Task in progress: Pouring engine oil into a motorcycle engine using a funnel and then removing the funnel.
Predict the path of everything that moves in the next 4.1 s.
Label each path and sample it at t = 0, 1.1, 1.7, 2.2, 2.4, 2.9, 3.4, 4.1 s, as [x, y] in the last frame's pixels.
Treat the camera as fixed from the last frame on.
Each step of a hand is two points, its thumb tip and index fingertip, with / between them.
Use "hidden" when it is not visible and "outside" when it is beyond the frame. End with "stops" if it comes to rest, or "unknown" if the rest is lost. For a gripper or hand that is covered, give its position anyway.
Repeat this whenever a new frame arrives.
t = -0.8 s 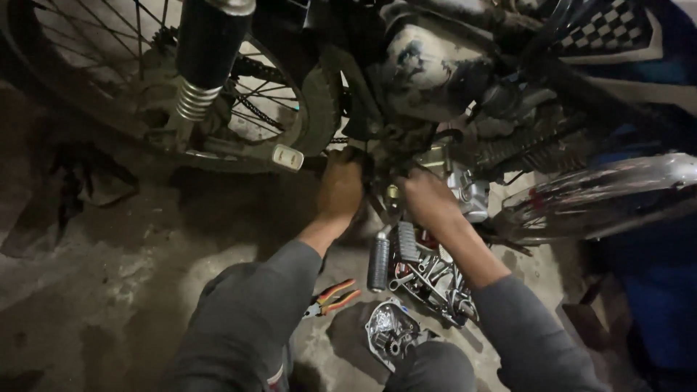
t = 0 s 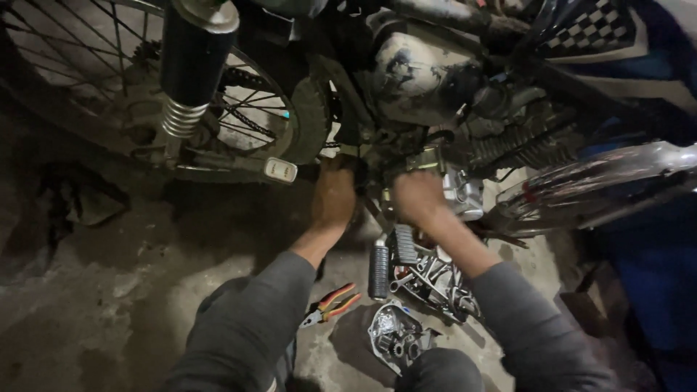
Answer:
oil filler cap: [401, 182] [403, 172] [400, 178] [399, 176] [403, 177] [397, 173] [398, 180] [424, 180]
left hand: [355, 163]/[352, 173] [345, 175]/[346, 185] [348, 176]/[350, 185] [352, 158]/[351, 173] [350, 169]/[349, 182] [350, 167]/[350, 178] [355, 160]/[353, 172] [358, 170]/[357, 174]
right hand: [399, 195]/[406, 198] [405, 188]/[408, 190] [406, 189]/[410, 194] [405, 194]/[410, 193] [408, 191]/[414, 197] [409, 188]/[414, 196] [404, 194]/[409, 199] [442, 142]/[448, 144]

